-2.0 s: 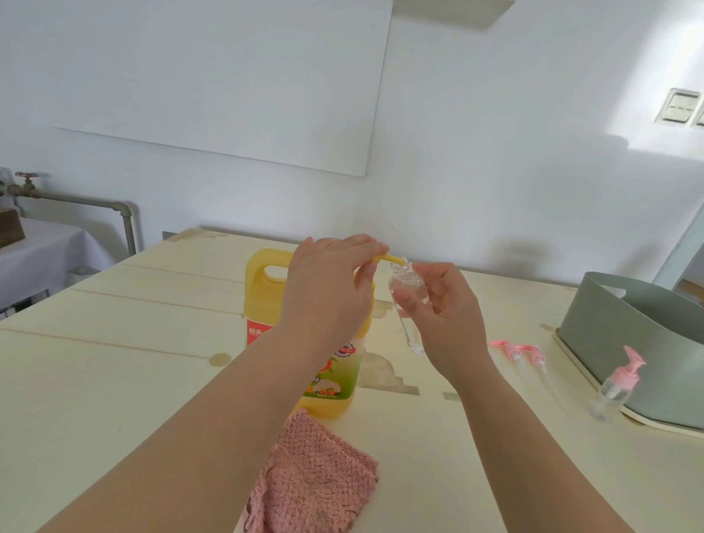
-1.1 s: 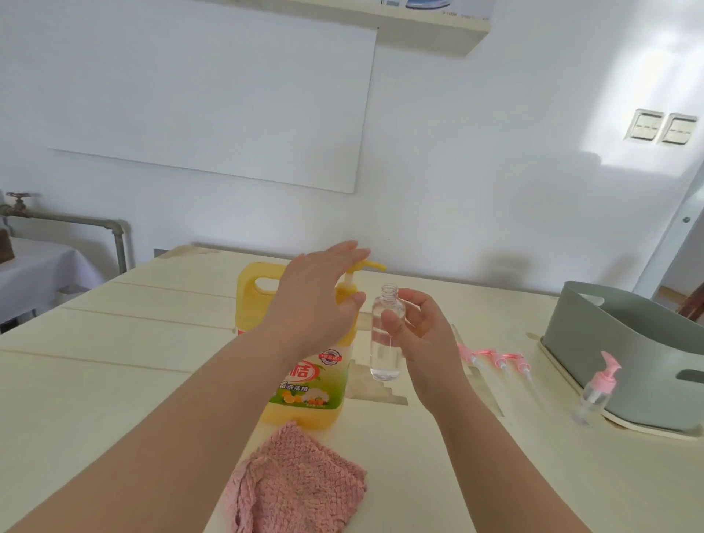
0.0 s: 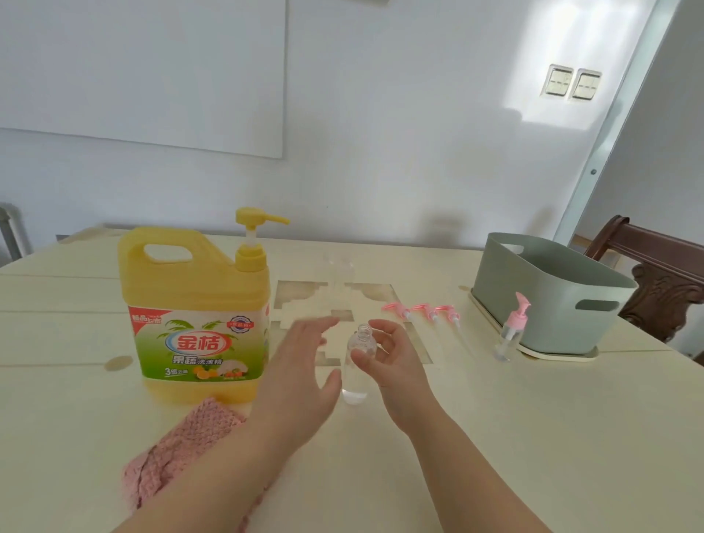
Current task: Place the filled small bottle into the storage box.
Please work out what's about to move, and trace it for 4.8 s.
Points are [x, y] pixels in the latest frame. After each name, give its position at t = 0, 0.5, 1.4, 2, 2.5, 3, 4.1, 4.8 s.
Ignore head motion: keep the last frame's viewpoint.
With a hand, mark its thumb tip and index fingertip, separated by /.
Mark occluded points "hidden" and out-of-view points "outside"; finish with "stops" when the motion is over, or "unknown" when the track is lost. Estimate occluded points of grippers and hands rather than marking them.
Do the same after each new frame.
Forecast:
small clear plastic bottle: [357, 365] [363, 355] [367, 347] [359, 363] stops
pink pump cap with tube: [400, 312] [400, 312] [386, 322] [398, 239] [389, 278] [365, 295] [364, 322] [362, 326]
left hand: [341, 368]/[346, 318] [378, 371]/[363, 347] [381, 361]/[363, 347] [374, 377]/[355, 356] stops
right hand: [351, 356]/[364, 326] [397, 327]/[399, 312] [410, 343]/[415, 346] [368, 297]/[362, 300] [361, 322]/[358, 326] [387, 289]/[361, 310] [366, 325]/[370, 293] [355, 331]/[356, 297]

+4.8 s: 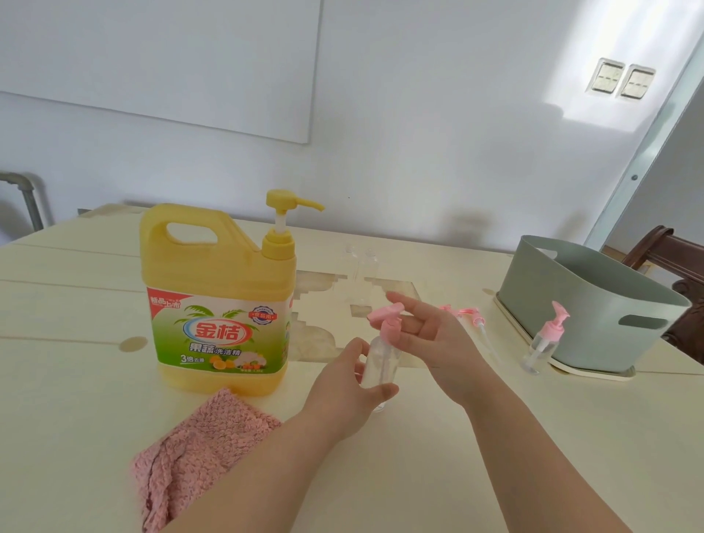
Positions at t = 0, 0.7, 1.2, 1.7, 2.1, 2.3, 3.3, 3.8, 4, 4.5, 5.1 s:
small clear plastic bottle: [381, 368] [378, 367] [380, 367] [379, 366] [378, 368] [378, 367] [378, 368] [378, 368] [377, 367] [391, 369] [554, 376]
pink pump cap with tube: [391, 325] [391, 320] [394, 323] [391, 321] [392, 322] [391, 322] [390, 320] [388, 320] [386, 319] [405, 320] [577, 333]
left hand: [398, 380]/[378, 358] [395, 381]/[375, 357] [395, 382]/[377, 356] [395, 383]/[378, 354] [396, 383]/[377, 359] [395, 383]/[377, 358] [395, 383]/[376, 357] [393, 382]/[374, 358] [393, 383]/[376, 357] [410, 385]/[401, 359] [489, 403]/[483, 369]
right hand: [384, 330]/[385, 294] [385, 326]/[381, 297] [389, 323]/[400, 282] [386, 330]/[393, 289] [383, 333]/[399, 281] [378, 332]/[389, 287] [375, 337]/[384, 297] [377, 336]/[383, 306] [374, 334]/[381, 292] [398, 339]/[395, 312] [576, 331]/[566, 337]

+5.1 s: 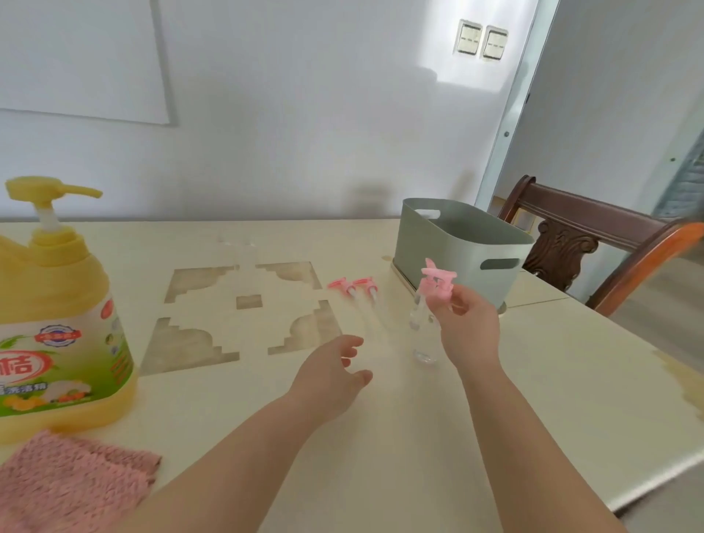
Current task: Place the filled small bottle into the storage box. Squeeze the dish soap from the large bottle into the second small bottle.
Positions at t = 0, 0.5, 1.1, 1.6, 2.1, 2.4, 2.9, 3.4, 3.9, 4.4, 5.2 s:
small clear plastic bottle: [246, 258] [246, 258] [246, 258] [246, 258] [273, 278] [301, 303] [312, 311] [201, 303] [151, 266] [132, 241] [137, 244]
small clear plastic bottle: [224, 258] [224, 258] [224, 258] [224, 258] [248, 275] [269, 309] [272, 326] [271, 349] stops
left hand: [368, 370]/[363, 338] [312, 332]/[313, 316] [239, 274]/[206, 255] [228, 280]/[199, 254] [255, 289]/[240, 268] [274, 322]/[261, 298] [276, 350]/[258, 310] [94, 265]/[119, 241] [47, 149]/[63, 162] [77, 163]/[68, 181] [66, 171]/[84, 193]
right hand: [432, 285]/[425, 293] [433, 275]/[447, 251] [304, 288]/[300, 275] [233, 274]/[247, 250] [262, 295]/[265, 270] [288, 321]/[289, 292] [298, 326]/[302, 293] [180, 317]/[204, 270] [130, 263]/[150, 218] [132, 254]/[129, 200] [139, 259]/[153, 226]

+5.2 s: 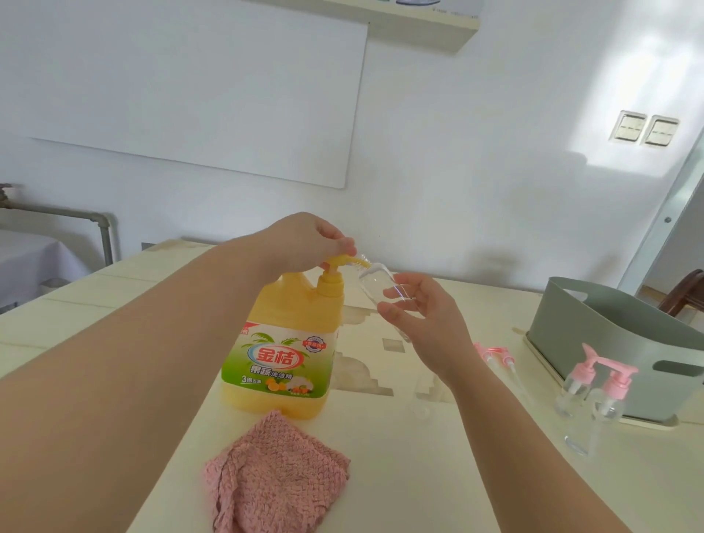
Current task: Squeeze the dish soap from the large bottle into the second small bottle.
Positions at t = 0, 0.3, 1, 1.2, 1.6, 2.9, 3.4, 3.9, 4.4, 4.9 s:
left hand: [357, 239]/[358, 252] [352, 241]/[350, 245] [361, 247]/[362, 249] [355, 237]/[358, 239] [351, 245]/[356, 246] [348, 249]/[349, 250] [346, 236]/[352, 239] [346, 244]/[348, 247] [345, 239]/[345, 244] [350, 247]/[344, 251]
right hand: [379, 303]/[391, 281] [383, 295]/[394, 272] [389, 304]/[398, 279] [390, 291]/[396, 265] [381, 315]/[393, 271] [424, 286]/[395, 309] [421, 292]/[399, 302] [417, 296]/[399, 306] [424, 300]/[401, 304] [425, 299]/[406, 305]

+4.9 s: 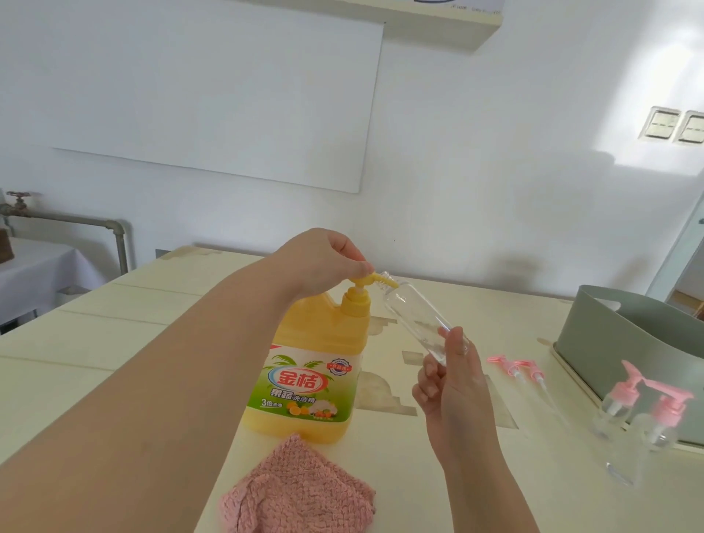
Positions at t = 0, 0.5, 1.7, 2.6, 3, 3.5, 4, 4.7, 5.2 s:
small clear plastic bottle: [420, 318] [423, 309] [420, 313] [423, 305] [425, 308] [427, 304] [426, 314] [422, 310] [426, 305]
left hand: [375, 262]/[367, 266] [368, 254]/[367, 262] [373, 260]/[363, 272] [373, 254]/[329, 292] [374, 261]/[323, 275] [382, 259]/[383, 260] [383, 272]/[386, 273] [370, 258]/[377, 262] [374, 249]/[379, 257]
right hand: [461, 322]/[434, 324] [447, 325]/[440, 313] [443, 328]/[438, 312] [445, 315]/[440, 305] [447, 316]/[443, 307] [450, 313]/[446, 303] [446, 323]/[440, 314] [454, 314]/[445, 299] [446, 321]/[452, 301]

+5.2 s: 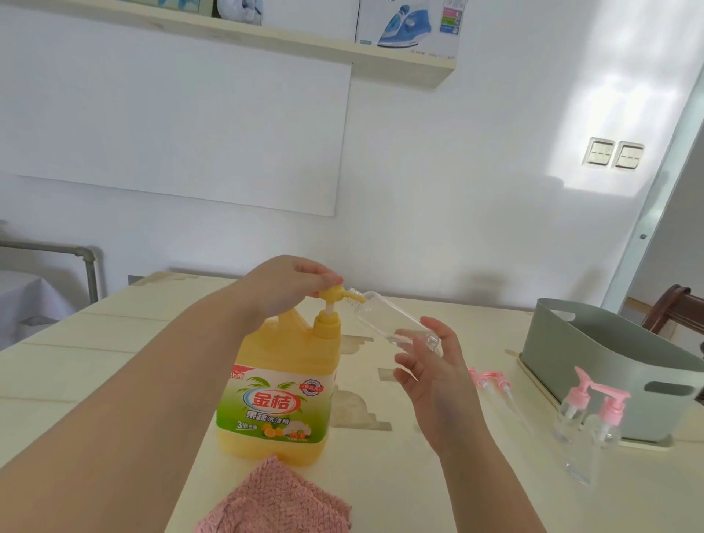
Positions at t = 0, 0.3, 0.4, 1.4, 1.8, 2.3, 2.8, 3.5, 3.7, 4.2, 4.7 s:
small clear plastic bottle: [393, 323] [391, 323] [392, 327] [388, 333] [388, 335] [388, 334] [387, 341] [390, 339] [402, 341] [392, 328] [388, 336]
left hand: [342, 274]/[347, 281] [343, 274]/[346, 280] [343, 278]/[346, 282] [347, 283]/[347, 291] [348, 286]/[345, 295] [344, 280]/[346, 288] [345, 283]/[346, 292] [340, 283]/[345, 287] [354, 282]/[358, 291] [340, 274]/[346, 278] [339, 289]/[344, 297]
right hand: [411, 338]/[415, 318] [423, 325]/[416, 323] [418, 332]/[415, 327] [407, 335]/[406, 328] [393, 351]/[407, 336] [401, 339]/[407, 328] [397, 341]/[396, 333] [389, 354]/[403, 336] [398, 354]/[412, 339] [408, 332]/[406, 325] [403, 345]/[402, 334]

